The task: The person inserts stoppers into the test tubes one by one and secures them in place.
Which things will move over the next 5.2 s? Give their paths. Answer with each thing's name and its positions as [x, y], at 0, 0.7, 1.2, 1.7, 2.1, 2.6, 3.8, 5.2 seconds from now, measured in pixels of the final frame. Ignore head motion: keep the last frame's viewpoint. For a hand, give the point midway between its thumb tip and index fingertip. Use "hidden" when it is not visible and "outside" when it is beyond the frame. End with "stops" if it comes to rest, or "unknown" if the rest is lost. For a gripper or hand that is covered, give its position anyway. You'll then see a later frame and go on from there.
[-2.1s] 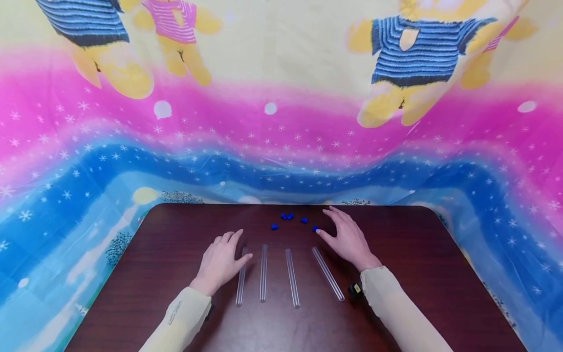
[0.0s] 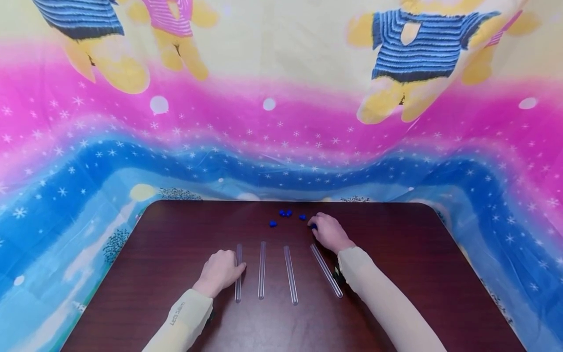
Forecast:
clear test tube: [238, 274] [237, 269] [235, 260] [236, 251] [239, 245] [243, 241] [253, 235] [265, 233]
small blue stopper: [313, 226] [316, 225] [317, 223] [318, 219] [318, 217] [317, 214] [311, 204] [297, 205]
left hand: [241, 271] [240, 264] [239, 257] [240, 250] [243, 244] [249, 241] [258, 235] [272, 232]
right hand: [313, 229] [315, 228] [316, 226] [318, 221] [318, 218] [317, 213] [312, 204] [300, 205]

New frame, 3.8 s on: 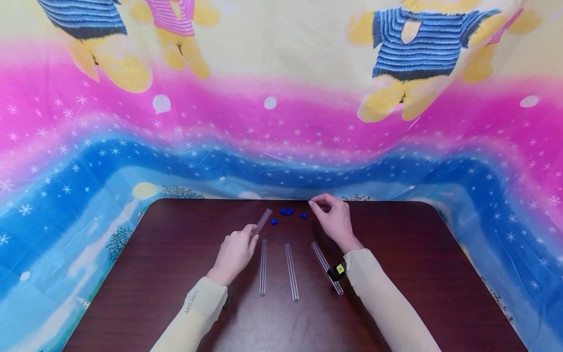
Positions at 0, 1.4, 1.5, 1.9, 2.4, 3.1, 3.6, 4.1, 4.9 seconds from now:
clear test tube: [254, 233] [266, 231] [267, 231] [270, 232] [272, 230] [276, 228] stops
small blue stopper: [311, 202] [298, 203] [298, 203] stops
left hand: [260, 233] [273, 230] [274, 231] [278, 231] [278, 231] [281, 229] stops
right hand: [313, 202] [301, 203] [300, 203] [298, 205] [296, 207] stops

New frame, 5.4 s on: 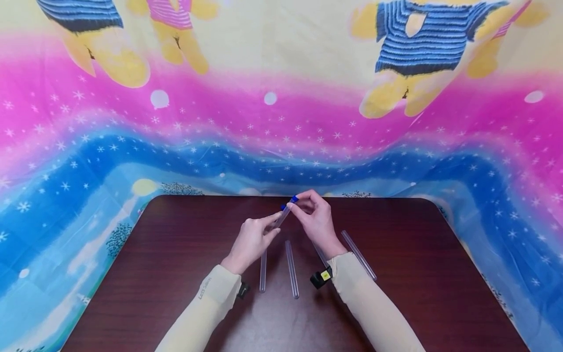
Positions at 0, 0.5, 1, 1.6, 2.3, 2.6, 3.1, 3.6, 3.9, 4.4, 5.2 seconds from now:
clear test tube: [279, 224] [279, 222] [274, 218] [267, 216] [260, 216] [256, 218] [250, 221] [249, 222] [246, 224] [240, 228] [228, 234]
small blue stopper: [294, 199] [295, 198] [287, 192] [280, 191] [271, 191] [265, 192] [257, 193] [257, 195] [254, 195] [246, 198] [233, 206]
left hand: [284, 222] [284, 222] [278, 218] [271, 218] [264, 218] [260, 219] [254, 221] [252, 224] [251, 225] [244, 227] [231, 233]
right hand: [294, 202] [296, 199] [298, 197] [299, 199] [304, 201] [305, 202] [307, 203] stops

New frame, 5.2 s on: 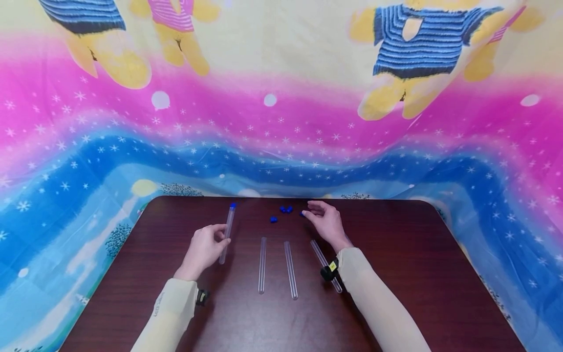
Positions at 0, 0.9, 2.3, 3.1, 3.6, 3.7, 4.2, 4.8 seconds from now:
clear test tube: [227, 235] [208, 238] [196, 245] [197, 246] [196, 245] [196, 244] stops
small blue stopper: [232, 206] [213, 212] [203, 222] stops
left hand: [230, 234] [209, 238] [197, 244] [197, 244] [197, 243] [196, 244] [194, 242] [194, 239]
right hand: [308, 207] [308, 209] [307, 213] [307, 215] [306, 215] [306, 216] [303, 216] [300, 216]

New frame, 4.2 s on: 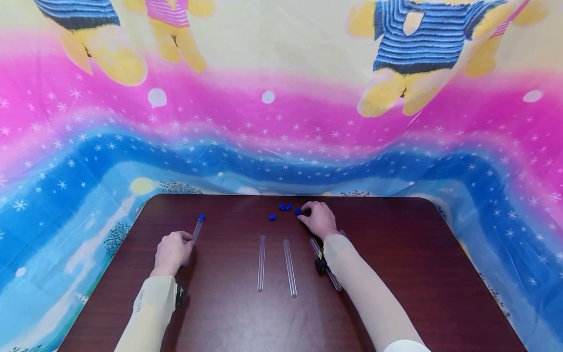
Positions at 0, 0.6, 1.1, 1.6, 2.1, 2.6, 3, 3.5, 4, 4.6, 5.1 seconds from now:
small blue stopper: [297, 212] [293, 210] [291, 209] [289, 209] [292, 210] [294, 211] [297, 210] [300, 209] [303, 207] stops
left hand: [193, 241] [193, 237] [195, 238] [197, 237] [198, 236] [199, 230] [203, 225] [213, 224] [228, 227] [251, 239] [259, 254]

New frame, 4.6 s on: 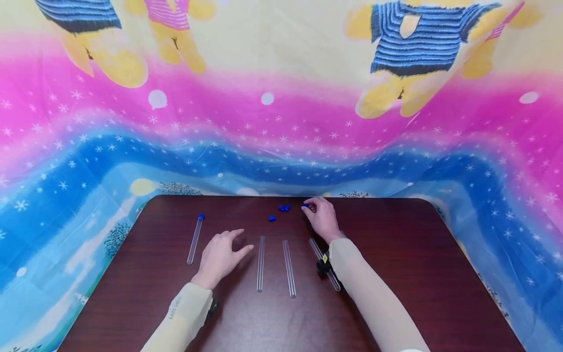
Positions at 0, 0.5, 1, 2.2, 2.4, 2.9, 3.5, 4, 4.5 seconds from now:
clear test tube: [260, 264] [260, 264] [260, 264] [257, 261] [256, 258] [252, 253] [249, 240] [248, 235] [250, 230]
left hand: [250, 239] [258, 254] [259, 262] [256, 268] [256, 265] [254, 257] [253, 242] [252, 235] [253, 232]

